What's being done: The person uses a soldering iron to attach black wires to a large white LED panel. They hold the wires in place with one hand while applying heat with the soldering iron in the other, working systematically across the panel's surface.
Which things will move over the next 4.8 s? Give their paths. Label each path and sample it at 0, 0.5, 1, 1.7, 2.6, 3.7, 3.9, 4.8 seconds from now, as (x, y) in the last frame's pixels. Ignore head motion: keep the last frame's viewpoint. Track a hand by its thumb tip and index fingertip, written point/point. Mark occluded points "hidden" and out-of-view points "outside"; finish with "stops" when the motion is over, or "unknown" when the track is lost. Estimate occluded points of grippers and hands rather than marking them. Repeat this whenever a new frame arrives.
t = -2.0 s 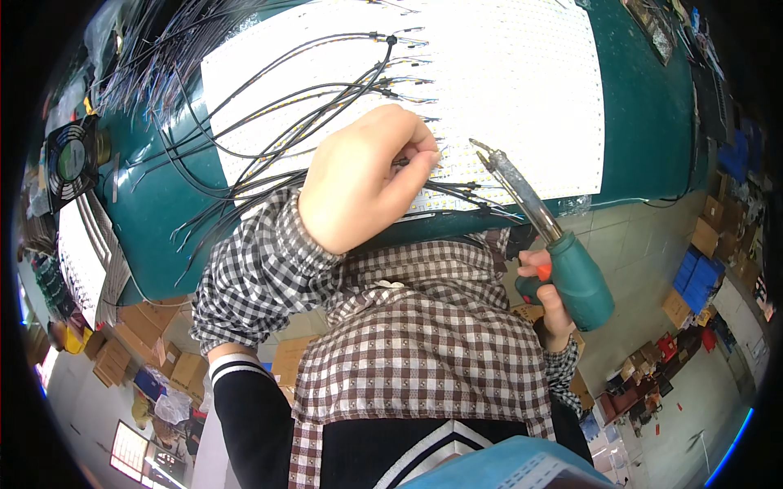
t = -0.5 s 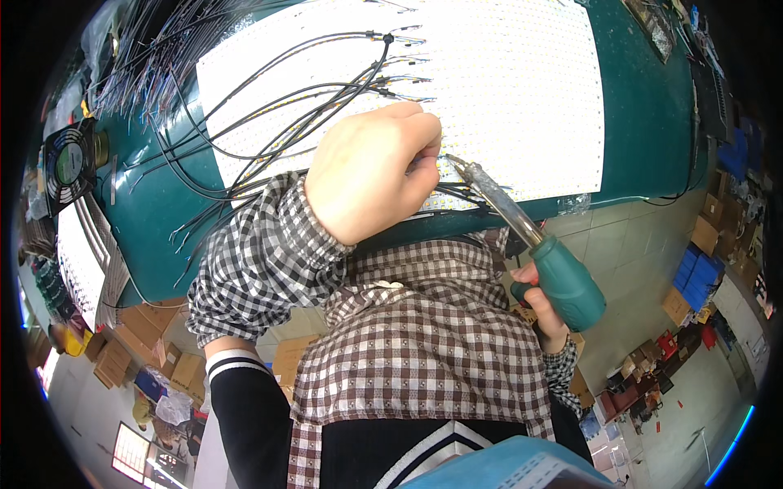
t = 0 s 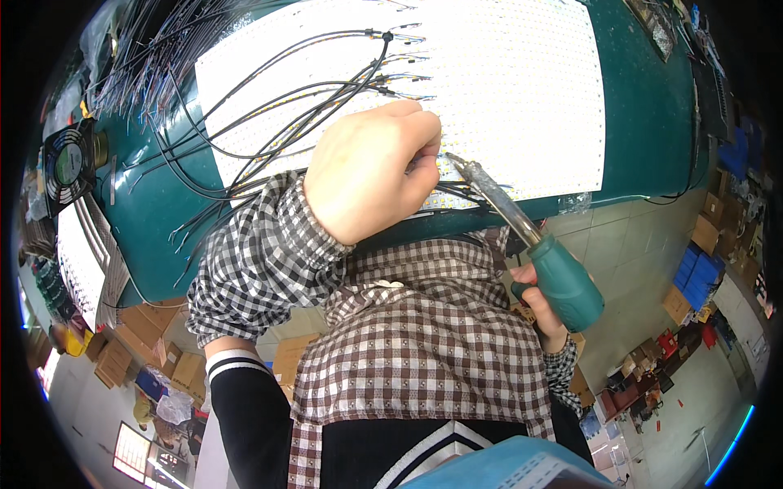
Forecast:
green-handled soldering iron: (540, 248) (549, 245) (581, 247) (577, 238) (570, 240) (543, 248) stops
bunch of black wires: (289, 177) (286, 178) (309, 176) (299, 176) stops
left hand: (421, 157)/(419, 153) (417, 164)/(421, 150) (437, 200)/(445, 186) (416, 180)/(423, 172) (409, 159)/(407, 154) (419, 167)/(411, 163) (419, 168)/(411, 162) unknown
right hand: (508, 290)/(531, 247) (518, 290)/(528, 261) (561, 290)/(553, 254) (556, 285)/(549, 243) (549, 287)/(551, 239) (510, 295)/(524, 261) (506, 293)/(526, 252) (509, 296)/(524, 260)

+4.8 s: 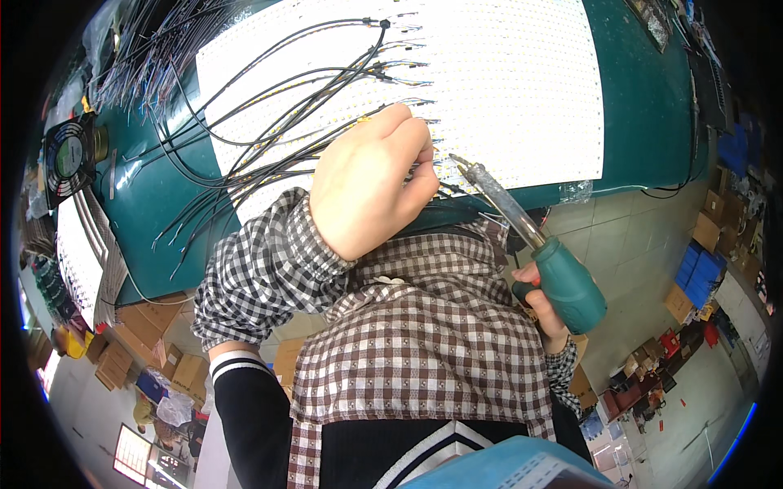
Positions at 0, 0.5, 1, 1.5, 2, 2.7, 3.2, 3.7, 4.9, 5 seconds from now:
green-handled soldering iron: (544, 248) (536, 242) (541, 242) (557, 238) (561, 239) (545, 242) (540, 240) (546, 242) (577, 232) (577, 233)
right hand: (511, 294)/(526, 258) (506, 285)/(527, 244) (509, 288)/(528, 247) (526, 286)/(541, 242) (531, 284)/(549, 238) (512, 288)/(528, 251) (507, 287)/(531, 244) (514, 289)/(524, 261) (560, 282)/(550, 234) (559, 282)/(549, 235)

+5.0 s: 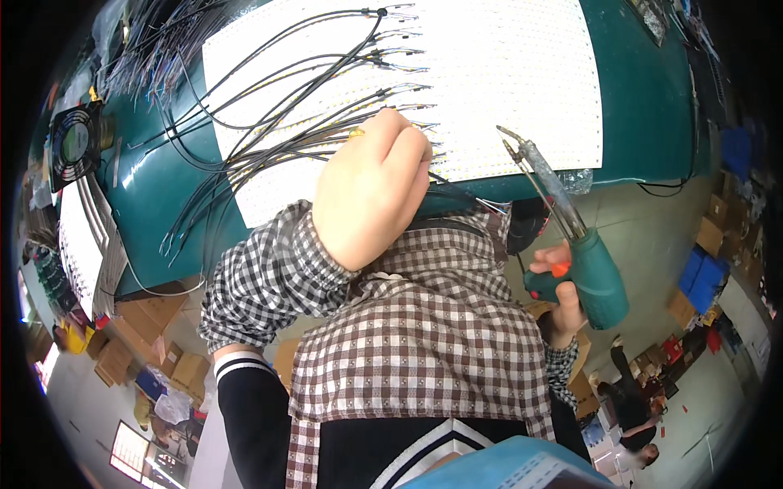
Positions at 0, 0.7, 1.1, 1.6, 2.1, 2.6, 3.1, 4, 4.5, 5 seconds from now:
green-handled soldering iron: (581, 237) (558, 250) (546, 250) (542, 249) (538, 248) (548, 247) (554, 248) (545, 247) (542, 248) (554, 248)
right hand: (562, 287)/(553, 239) (530, 295)/(540, 261) (513, 295)/(526, 268) (509, 295)/(524, 265) (507, 292)/(527, 254) (514, 293)/(528, 260) (521, 294)/(533, 257) (512, 293)/(523, 268) (512, 292)/(525, 264) (519, 291)/(530, 261)

